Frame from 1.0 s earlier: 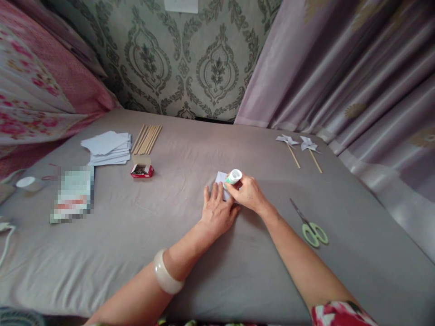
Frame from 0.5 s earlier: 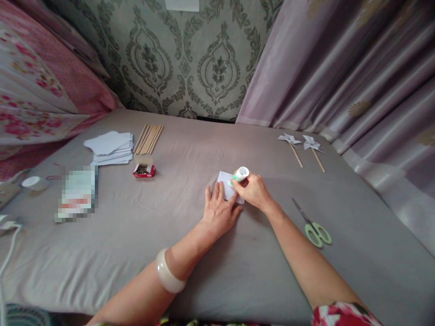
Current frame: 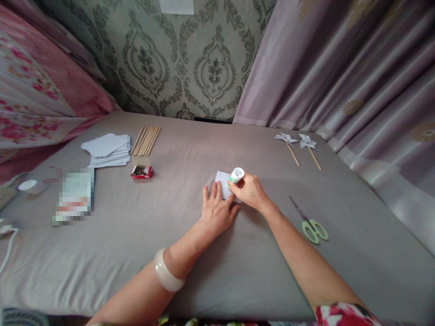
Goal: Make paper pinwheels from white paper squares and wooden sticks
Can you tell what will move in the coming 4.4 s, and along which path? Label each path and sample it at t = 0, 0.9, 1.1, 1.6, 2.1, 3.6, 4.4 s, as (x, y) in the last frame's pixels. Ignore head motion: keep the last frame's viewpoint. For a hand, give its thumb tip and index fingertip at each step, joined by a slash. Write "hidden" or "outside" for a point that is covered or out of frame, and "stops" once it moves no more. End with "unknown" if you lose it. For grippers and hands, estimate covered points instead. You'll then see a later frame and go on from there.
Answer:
green and white glue stick: (235, 177) (259, 170) (262, 172) (233, 181) (151, 160) (158, 164) (158, 164)
left hand: (238, 205)/(234, 192) (238, 205)/(234, 193) (236, 192)/(231, 185) (241, 188)/(238, 179) (159, 162)/(156, 162) (207, 180)/(202, 191) (214, 183)/(214, 180)
right hand: (229, 181)/(230, 179) (255, 170)/(257, 167) (264, 170)/(267, 170) (244, 179)/(235, 184) (247, 184)/(247, 183) (241, 194)/(236, 196) (240, 197)/(231, 193)

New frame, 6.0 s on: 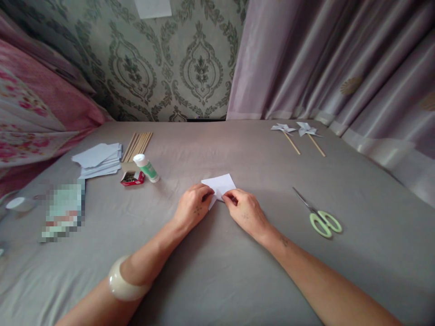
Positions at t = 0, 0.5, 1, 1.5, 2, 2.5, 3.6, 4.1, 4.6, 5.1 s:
left hand: (210, 195)/(215, 197) (214, 197)/(218, 197) (217, 197)/(221, 196) (219, 197)/(222, 194) (219, 197)/(223, 194) (218, 197)/(223, 195) (223, 198)/(222, 196) (224, 200)/(224, 194) (222, 196)/(222, 195) (228, 206)/(230, 203)
right hand: (225, 197)/(223, 200) (225, 199)/(226, 192) (226, 198)/(228, 190) (226, 198)/(228, 189) (226, 198)/(228, 189) (226, 198)/(228, 189) (240, 188)/(234, 184) (230, 191)/(221, 191) (234, 186)/(227, 184) (244, 180)/(243, 184)

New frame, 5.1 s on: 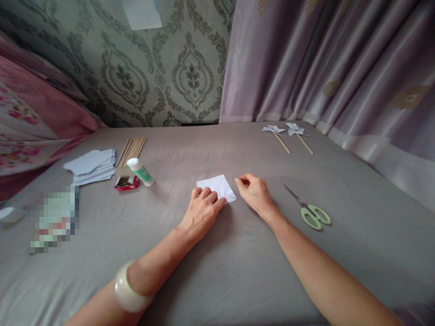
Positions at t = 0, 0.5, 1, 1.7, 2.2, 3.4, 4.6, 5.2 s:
left hand: (222, 205)/(225, 202) (211, 201)/(213, 200) (209, 198)/(212, 199) (214, 201)/(214, 202) (213, 200)/(215, 199) (213, 200)/(217, 201) (213, 202)/(217, 201) (212, 203)/(215, 204)
right hand: (237, 180)/(237, 183) (236, 188)/(230, 183) (224, 199)/(224, 201) (222, 197)/(220, 200) (221, 197)/(223, 188) (222, 195)/(223, 191) (221, 195)/(217, 195) (222, 198)/(217, 198)

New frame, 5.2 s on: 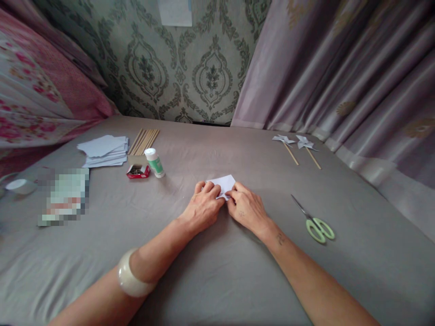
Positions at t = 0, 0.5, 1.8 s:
left hand: (221, 202)/(223, 204) (208, 189)/(212, 189) (215, 195)/(215, 188)
right hand: (231, 199)/(225, 198) (232, 197)/(225, 197) (249, 193)/(242, 188)

